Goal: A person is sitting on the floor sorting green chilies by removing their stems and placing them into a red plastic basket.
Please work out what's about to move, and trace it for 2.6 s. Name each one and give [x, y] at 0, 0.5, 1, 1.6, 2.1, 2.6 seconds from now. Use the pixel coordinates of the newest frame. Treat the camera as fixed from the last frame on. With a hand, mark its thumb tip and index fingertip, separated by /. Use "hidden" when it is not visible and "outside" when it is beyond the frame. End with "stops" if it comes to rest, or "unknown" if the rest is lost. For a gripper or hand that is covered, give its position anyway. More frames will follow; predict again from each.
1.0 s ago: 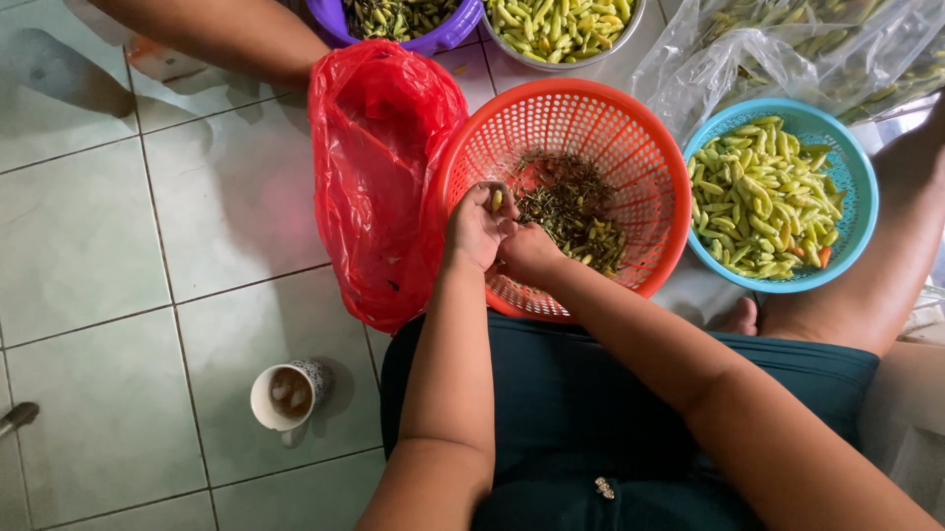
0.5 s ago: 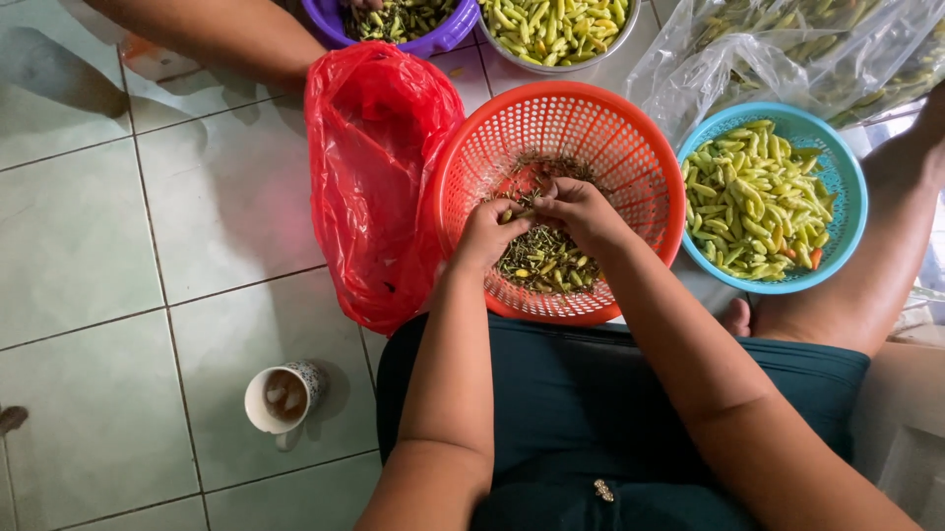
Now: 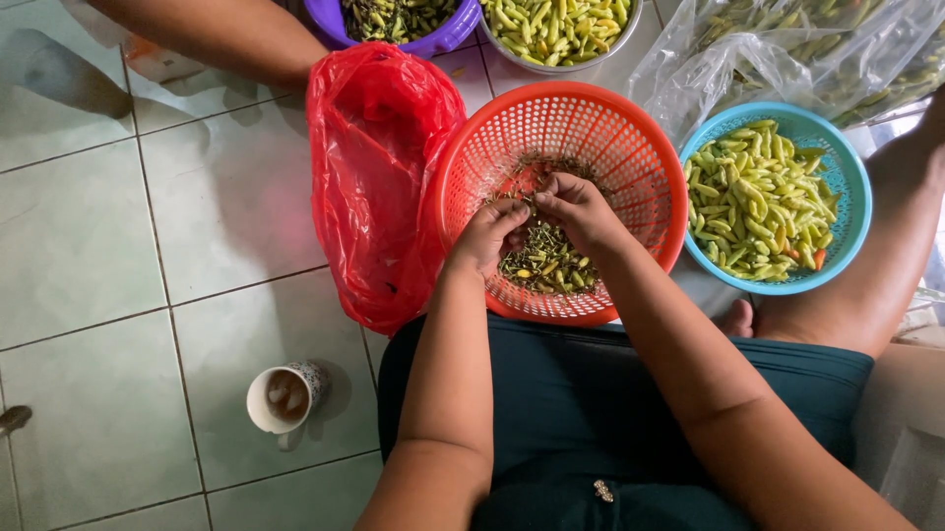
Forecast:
right hand: [533, 194]/[544, 202] [522, 250]/[528, 249] [533, 247]/[532, 239] [543, 207]/[547, 209] [548, 253]/[545, 252] [555, 231]/[553, 223]

